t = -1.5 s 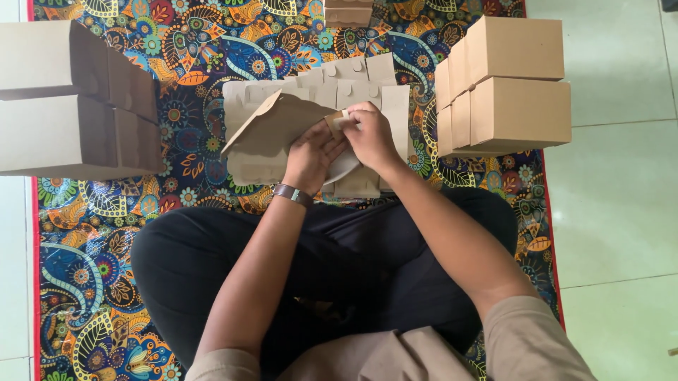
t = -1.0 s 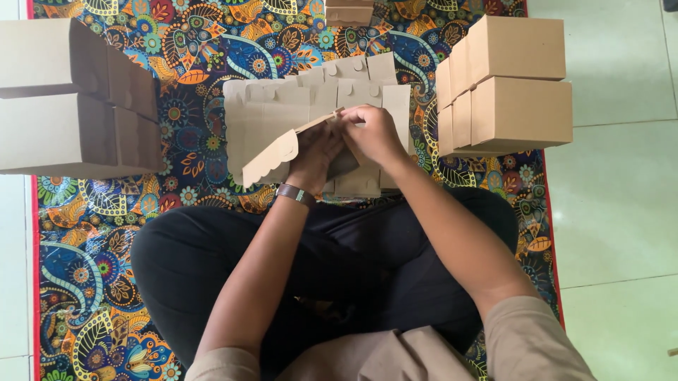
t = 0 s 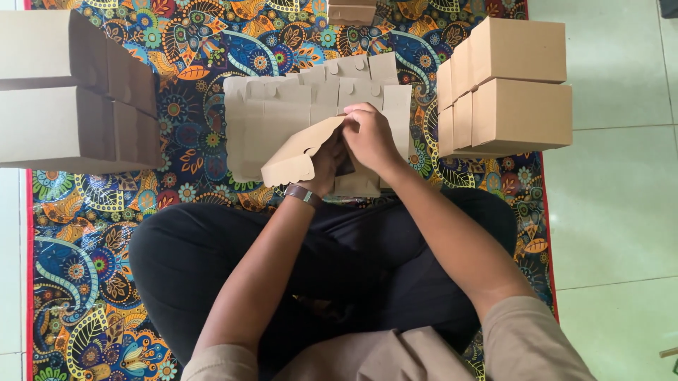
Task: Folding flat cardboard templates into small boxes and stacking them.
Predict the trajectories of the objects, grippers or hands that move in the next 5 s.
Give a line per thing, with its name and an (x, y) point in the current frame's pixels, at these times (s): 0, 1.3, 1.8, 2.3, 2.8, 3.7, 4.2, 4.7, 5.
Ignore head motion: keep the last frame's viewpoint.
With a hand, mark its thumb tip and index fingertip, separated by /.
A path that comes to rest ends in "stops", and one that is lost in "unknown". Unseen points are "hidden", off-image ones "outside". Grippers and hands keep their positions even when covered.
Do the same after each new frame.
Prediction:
small brown cardboard box with scalloped lid: (311, 150) (322, 111) (338, 141) (341, 133) (336, 130) (342, 128) stops
left hand: (331, 121)/(337, 113) (286, 104)/(273, 92) (328, 118)/(329, 102) (320, 110)/(325, 104) (334, 107)/(333, 109) (329, 106)/(330, 115) (331, 108)/(333, 115) (336, 110)/(327, 111) (346, 113)/(331, 106)
right hand: (347, 124)/(343, 123) (358, 123)/(375, 125) (366, 100)/(366, 102) (349, 110)/(348, 113) (343, 109)/(346, 113) (340, 114)/(341, 123) (337, 114)/(342, 124) (342, 116)/(337, 112) (343, 113)/(344, 105)

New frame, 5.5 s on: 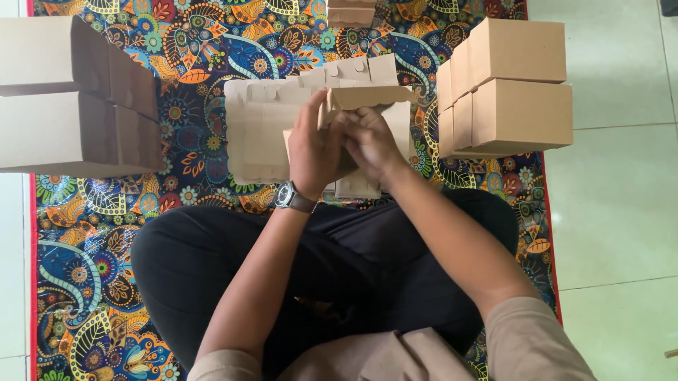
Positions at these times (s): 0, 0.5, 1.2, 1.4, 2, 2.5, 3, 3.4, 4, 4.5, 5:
small brown cardboard box with scalloped lid: (345, 129) (355, 128) (324, 131) (328, 137) (332, 135) (333, 136) (333, 137) (334, 137) (320, 132) (319, 132) (325, 130)
left hand: (340, 117)/(324, 92) (347, 128)/(342, 112) (275, 87)/(246, 79) (298, 88)/(310, 108) (322, 113)/(324, 115) (334, 126)/(335, 126) (329, 122)/(338, 118) (331, 122)/(331, 114) (324, 116)/(330, 111) (330, 119)/(328, 112) (333, 119)/(336, 109)
right hand: (339, 114)/(339, 112) (344, 117)/(338, 125) (369, 93)/(366, 84) (342, 108)/(337, 104) (345, 108)/(346, 111) (343, 110)/(345, 113) (342, 108)/(344, 112) (340, 112)/(344, 117) (344, 108)/(344, 108) (338, 112)/(340, 115) (332, 122)/(341, 117)

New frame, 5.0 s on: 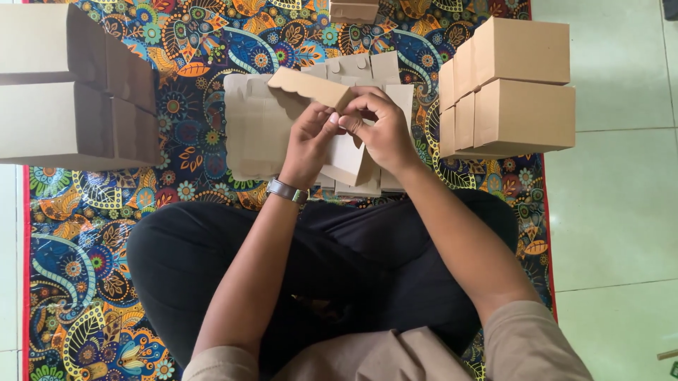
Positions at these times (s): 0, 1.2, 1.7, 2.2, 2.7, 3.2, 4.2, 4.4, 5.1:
small brown cardboard box with scalloped lid: (328, 127) (343, 126) (339, 124) (333, 115) (333, 129) (329, 135) (333, 136) stops
left hand: (337, 116)/(340, 106) (340, 118)/(335, 98) (355, 128)/(352, 98) (305, 113)/(286, 94) (282, 128)/(291, 104) (283, 150)/(295, 124) (310, 151)/(298, 132) stops
right hand: (336, 119)/(345, 114) (337, 110)/(357, 106) (340, 109)/(362, 108) (381, 104)/(387, 74) (379, 120)/(367, 95) (375, 138)/(360, 131) (357, 142)/(369, 134) (360, 144)/(365, 139) (363, 147)/(367, 141)

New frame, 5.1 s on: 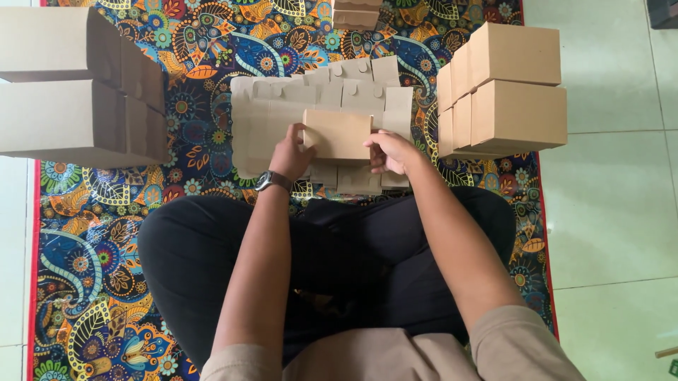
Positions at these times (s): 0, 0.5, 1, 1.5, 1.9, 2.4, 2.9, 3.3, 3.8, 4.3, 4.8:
small brown cardboard box with scalloped lid: (338, 134) (338, 134) (328, 94) (313, 62) (327, 77) (330, 75) (330, 58) (306, 20) outside stops
single tall stack of brown boxes: (357, 15) (357, 15) (357, 15) (357, 15) (357, 15) (357, 15) (357, 15) (357, 15) (357, 15) outside outside
left hand: (315, 150)/(305, 129) (316, 151)/(306, 126) (311, 118)/(276, 83) (328, 106)/(304, 65) (283, 98)/(258, 80) (279, 117)/(261, 121) (266, 119)/(240, 100) (315, 116)/(292, 94) stops
right hand: (364, 144)/(367, 139) (354, 149)/(367, 125) (356, 111)/(369, 98) (338, 82)/(349, 84) (347, 91)/(359, 97) (354, 88)/(358, 97) (356, 77)/(361, 87) (321, 39)/(329, 53) (312, 20)/(346, 37) (353, 25)/(378, 11) (346, 22)/(374, 8)

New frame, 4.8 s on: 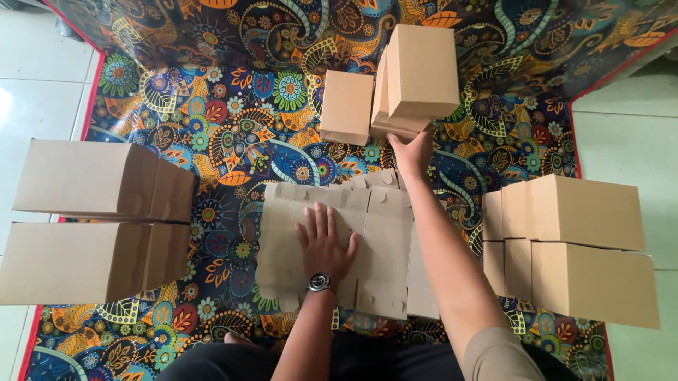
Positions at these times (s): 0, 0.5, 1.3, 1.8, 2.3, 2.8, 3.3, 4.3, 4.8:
small brown cardboard box with scalloped lid: (346, 106) (346, 106) (353, 102) (362, 105) stops
flat die-cut cardboard box template: (350, 252) (350, 252) (350, 252) (350, 252) (350, 252) (350, 252) (365, 240) (381, 238) (387, 231)
left hand: (355, 235)/(332, 209) (356, 235)/(332, 208) (358, 235)/(334, 208) (358, 235)/(334, 208) (358, 235)/(333, 208) (310, 226)/(269, 213) (302, 251)/(292, 243) (298, 224)/(287, 212) (273, 226)/(275, 225)
right hand: (389, 135)/(421, 123) (334, 156)/(325, 146) (343, 132)/(328, 113) (420, 111)/(423, 81) (412, 112)/(430, 73) (426, 265)/(437, 250) (441, 242)/(457, 233) (458, 237)/(462, 235) (480, 226)/(480, 224)

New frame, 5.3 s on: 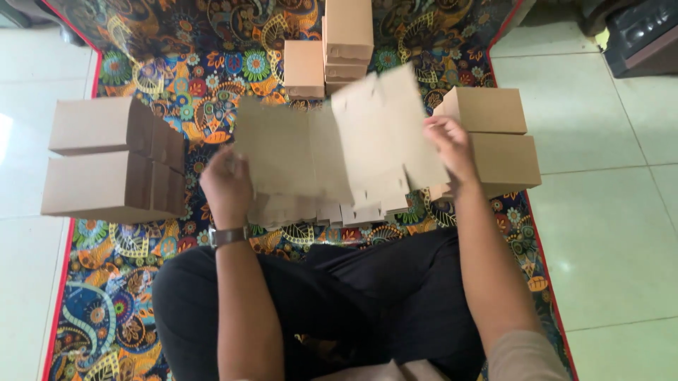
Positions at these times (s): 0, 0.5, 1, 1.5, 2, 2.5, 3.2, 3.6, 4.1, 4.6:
flat die-cut cardboard box template: (337, 143) (321, 114) (342, 158) (338, 156) (332, 162) (331, 158) (338, 174) (326, 182) (322, 197) (321, 201)
left hand: (241, 159)/(235, 150) (213, 110)/(202, 102) (328, 224)/(324, 191) (323, 212)/(323, 211) (312, 204)/(308, 191) (328, 213)/(321, 190) (329, 224)/(329, 197) (325, 211)/(325, 185) (324, 211)/(321, 199) (335, 225)/(327, 221)
right hand: (426, 128)/(426, 121) (414, 132)/(417, 127) (344, 217)/(346, 216) (351, 215)/(351, 214) (349, 201)/(359, 182) (358, 203)/(356, 178) (359, 158)/(381, 148) (356, 179)/(357, 168) (364, 214)/(345, 192) (377, 221)/(341, 198)

